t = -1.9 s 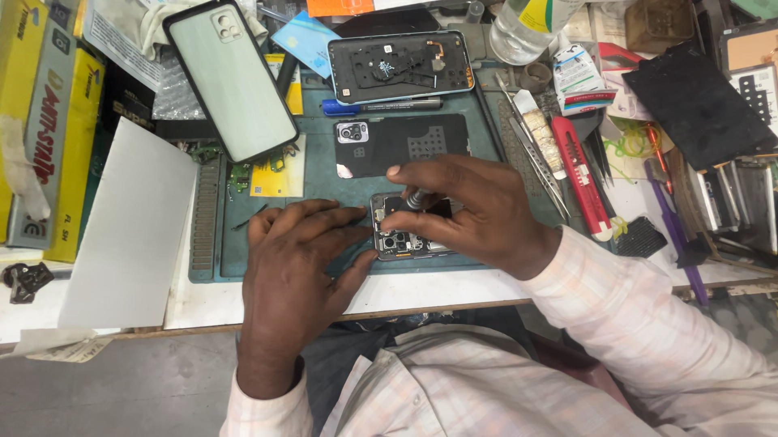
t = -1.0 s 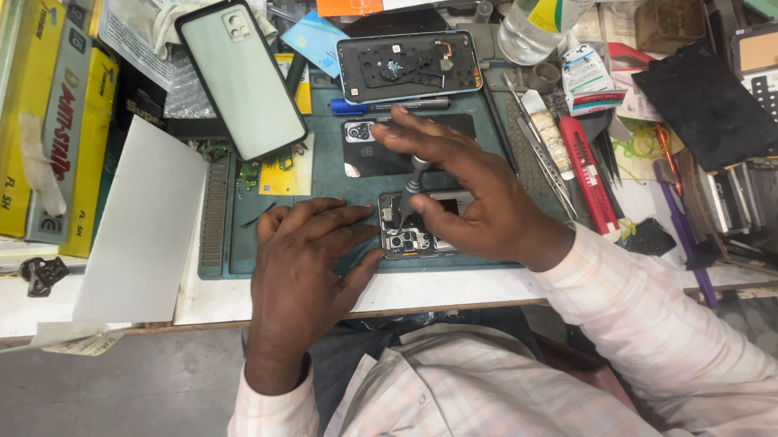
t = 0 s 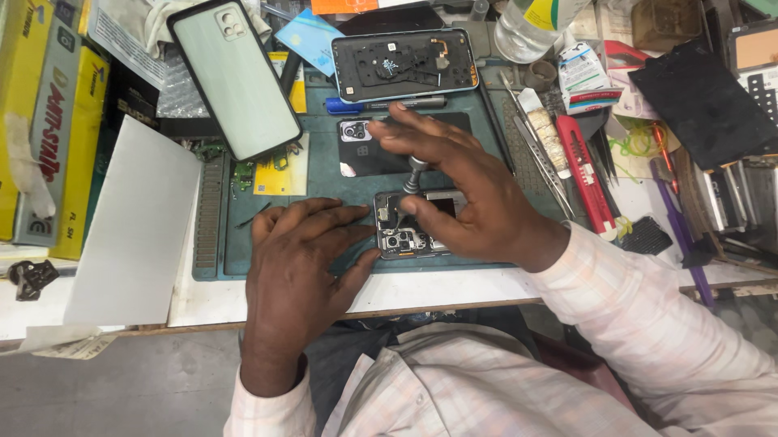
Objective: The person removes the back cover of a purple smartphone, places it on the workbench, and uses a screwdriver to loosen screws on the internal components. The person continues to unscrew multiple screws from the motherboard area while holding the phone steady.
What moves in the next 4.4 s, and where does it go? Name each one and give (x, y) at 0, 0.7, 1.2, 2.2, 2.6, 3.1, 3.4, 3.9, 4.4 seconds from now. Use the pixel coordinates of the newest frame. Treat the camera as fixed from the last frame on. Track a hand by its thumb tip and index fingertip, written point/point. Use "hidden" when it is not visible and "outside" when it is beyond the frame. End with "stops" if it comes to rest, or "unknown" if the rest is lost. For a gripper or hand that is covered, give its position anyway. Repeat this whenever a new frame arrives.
grey precision screwdriver: (412, 182) (403, 148) (423, 139) (491, 109) (497, 110) (502, 104) (511, 99) (468, 139) (431, 178)
opened smartphone with exposed battery and motherboard: (439, 225) (379, 233) (413, 235) (464, 223) stops
left hand: (375, 256)/(367, 232) (337, 263)/(327, 240) (377, 260)/(369, 235) (390, 256)/(385, 230) (393, 255)/(388, 230) (395, 257)/(390, 232) (394, 255)/(388, 230) (395, 261)/(391, 237) (396, 265)/(392, 243)
right hand: (424, 204)/(391, 143) (406, 155)/(397, 139) unknown

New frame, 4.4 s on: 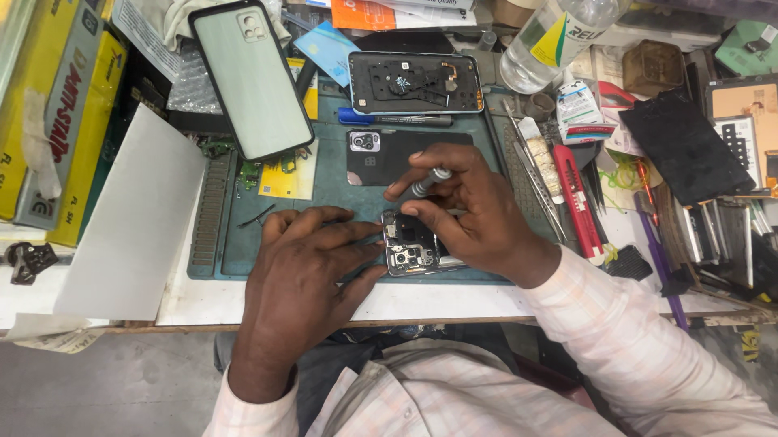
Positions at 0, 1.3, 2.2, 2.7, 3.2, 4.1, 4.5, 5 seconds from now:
grey precision screwdriver: (421, 188) (411, 197) (419, 177) (416, 179) (416, 181) (425, 182) (425, 181) (437, 174)
left hand: (380, 274)/(377, 252) (382, 271)/(380, 246) (383, 271)/(379, 246) (383, 271)/(379, 245) (382, 269)/(381, 245) (393, 278)/(378, 230) (398, 283)/(376, 229) (398, 286)/(377, 229)
right hand: (412, 208)/(414, 159) (410, 206)/(395, 159) (437, 191)/(411, 126) (440, 194)/(407, 128) (438, 194)/(406, 134) (421, 207)/(417, 137) (420, 212)/(422, 134) (426, 197)/(433, 114)

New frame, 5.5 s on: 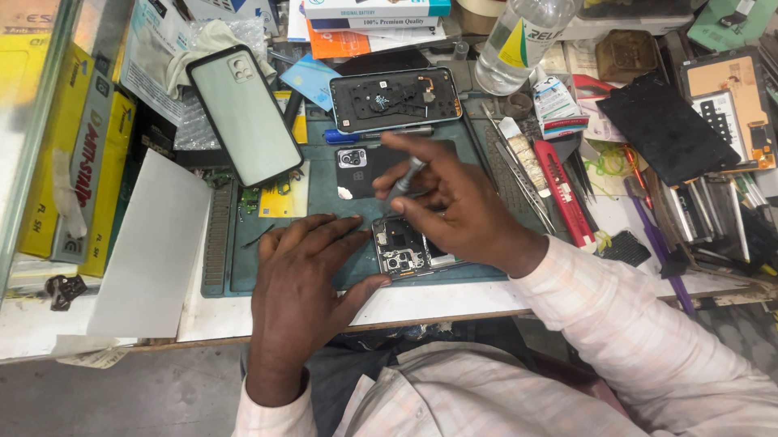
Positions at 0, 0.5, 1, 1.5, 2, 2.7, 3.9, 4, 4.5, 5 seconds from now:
grey precision screwdriver: (402, 183) (400, 185) (402, 186) (403, 185) (397, 197) (394, 198) (394, 186) (395, 186) stops
right hand: (398, 208)/(389, 135) (397, 209)/(385, 140) (397, 210)/(385, 141) (397, 210)/(387, 140) (388, 220)/(376, 161) (388, 221)/(375, 157) (400, 205)/(383, 141) (399, 206)/(383, 143) (392, 224)/(373, 166) (403, 211)/(377, 154)

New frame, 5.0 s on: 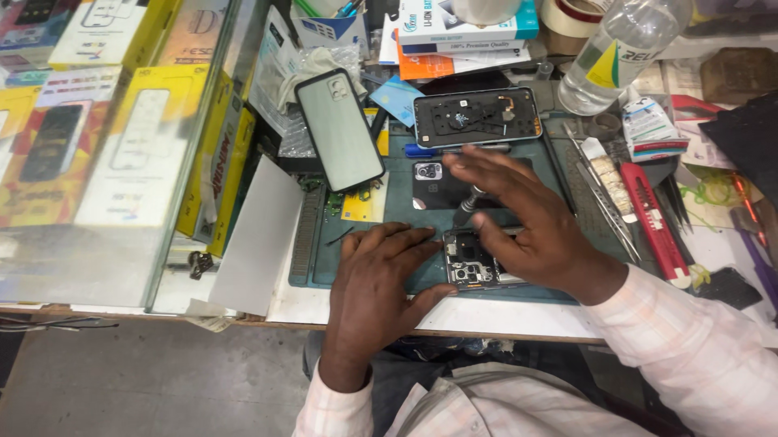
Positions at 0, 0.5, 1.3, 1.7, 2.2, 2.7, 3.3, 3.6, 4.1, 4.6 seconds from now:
grey precision screwdriver: (468, 204) (470, 201) (470, 196) (496, 168) (540, 137) (548, 132) (476, 206) (475, 209) (473, 215) (466, 219)
right hand: (476, 223)/(457, 168) (488, 215)/(458, 166) (471, 216)/(464, 152) (490, 193)/(511, 110) (529, 143)/(534, 129) (531, 136)/(539, 125) (466, 223)/(459, 177) (467, 226)/(456, 184) (456, 241)/(454, 190) (458, 239)/(445, 186)

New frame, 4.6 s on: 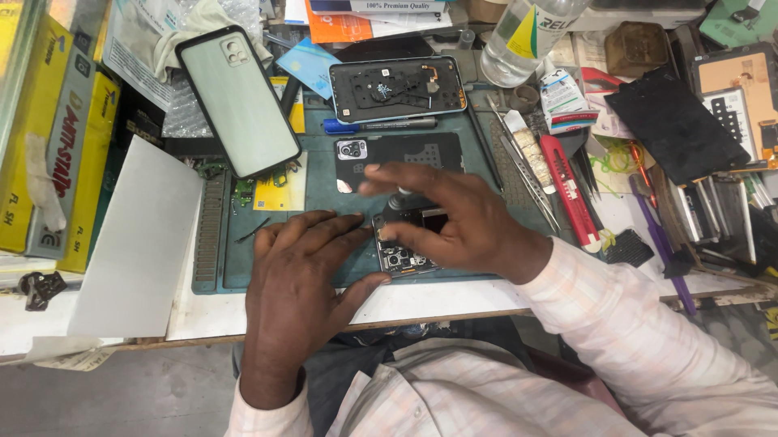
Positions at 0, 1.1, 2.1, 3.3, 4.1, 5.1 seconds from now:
grey precision screwdriver: (397, 203) (404, 185) (400, 187) (475, 112) (469, 114) (469, 116)
left hand: (387, 280)/(364, 231) (388, 279)/(364, 228) (387, 280)/(364, 230) (382, 277)/(363, 229) (403, 291)/(363, 210) (395, 297)/(377, 212)
right hand: (391, 225)/(372, 167) (414, 195)/(386, 139) (404, 205)/(383, 143) (453, 126)/(464, 103) stops

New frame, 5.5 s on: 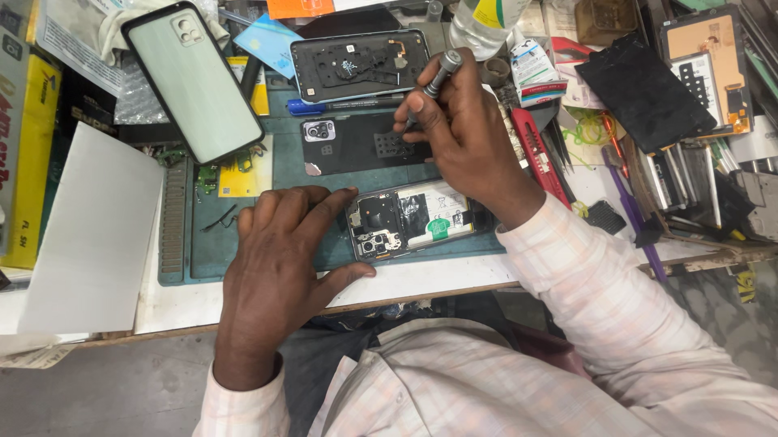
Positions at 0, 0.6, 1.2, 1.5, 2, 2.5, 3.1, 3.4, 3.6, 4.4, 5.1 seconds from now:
grey precision screwdriver: (430, 90) (437, 83) (438, 82) (461, 93) (403, 174) (400, 189) (398, 191) (396, 197) (395, 203) (395, 187) (398, 187)
left hand: (372, 279)/(346, 191) (373, 278)/(342, 195) (374, 274)/(340, 195) (372, 273)/(341, 197) (357, 266)/(333, 196) (358, 266)/(334, 195) (359, 264)/(331, 194) (359, 264)/(333, 195) (358, 266)/(332, 195) (359, 265)/(333, 193) (373, 273)/(328, 193)
right hand: (413, 94)/(424, 76) (420, 86)/(429, 68) (423, 89)/(430, 74) (440, 104)/(459, 59) (392, 197)/(385, 146) (387, 218)/(379, 168) (383, 221)/(376, 166) (389, 218)/(369, 177) (392, 221)/(359, 185) (411, 197)/(362, 150) (417, 196)/(365, 152)

